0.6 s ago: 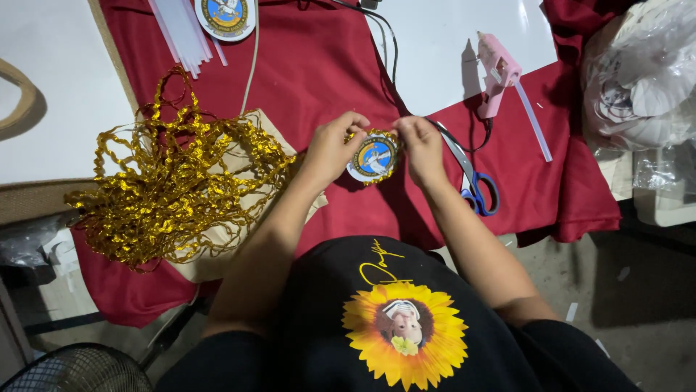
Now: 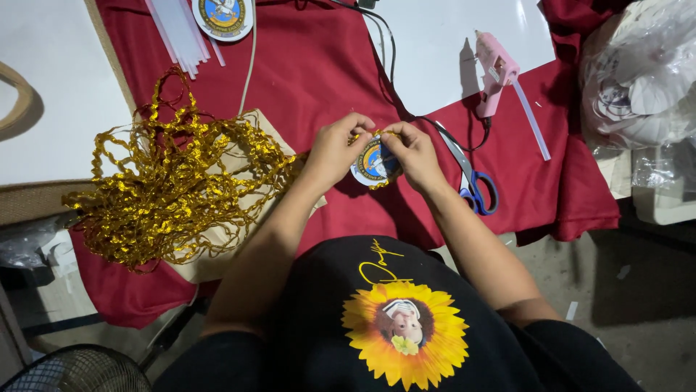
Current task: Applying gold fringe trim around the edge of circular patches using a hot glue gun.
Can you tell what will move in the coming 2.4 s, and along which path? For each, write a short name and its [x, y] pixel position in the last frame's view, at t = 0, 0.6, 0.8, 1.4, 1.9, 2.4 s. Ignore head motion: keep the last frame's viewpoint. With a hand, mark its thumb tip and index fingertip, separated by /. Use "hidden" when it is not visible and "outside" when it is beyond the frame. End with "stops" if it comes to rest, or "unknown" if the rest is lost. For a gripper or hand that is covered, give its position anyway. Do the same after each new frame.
round blue dove patch with gold trim: [375, 160] [370, 156] [370, 159] [364, 153] [377, 121] [382, 134]
left hand: [369, 134]/[368, 124] [362, 132]/[361, 124] [361, 133]/[360, 125] [348, 131]/[350, 121] [349, 124]/[350, 118] [359, 127]/[360, 121]
right hand: [386, 135]/[383, 135] [404, 119]/[402, 124] [408, 115]/[401, 129] [441, 100]/[438, 119] [434, 112]/[429, 132] [402, 129]/[403, 133]

